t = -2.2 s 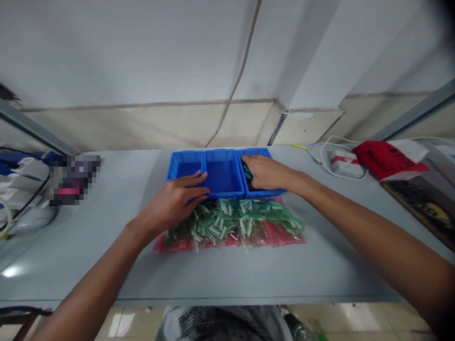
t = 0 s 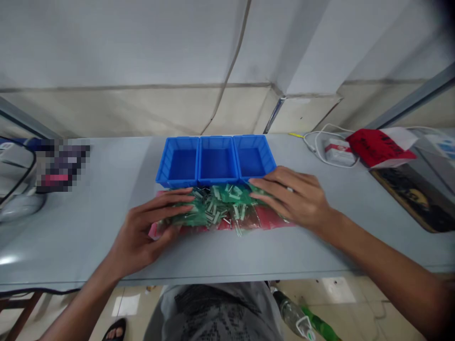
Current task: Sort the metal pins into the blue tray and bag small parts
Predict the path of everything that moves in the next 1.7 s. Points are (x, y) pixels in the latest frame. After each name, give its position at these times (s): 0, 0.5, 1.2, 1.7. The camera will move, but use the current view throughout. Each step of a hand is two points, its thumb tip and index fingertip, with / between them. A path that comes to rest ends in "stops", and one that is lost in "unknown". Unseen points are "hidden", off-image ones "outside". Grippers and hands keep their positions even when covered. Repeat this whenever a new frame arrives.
green plastic bag of metal pins: (264, 194) (278, 204) (262, 196) (262, 195)
green plastic bag of metal pins: (182, 212) (188, 200) hidden hidden
left hand: (179, 221)/(195, 207) (193, 221)/(214, 200) (206, 215)/(221, 205) (205, 198)/(211, 181)
right hand: (256, 193)/(252, 183) (272, 211)/(260, 206) (270, 200)/(260, 197) (250, 190)/(240, 176)

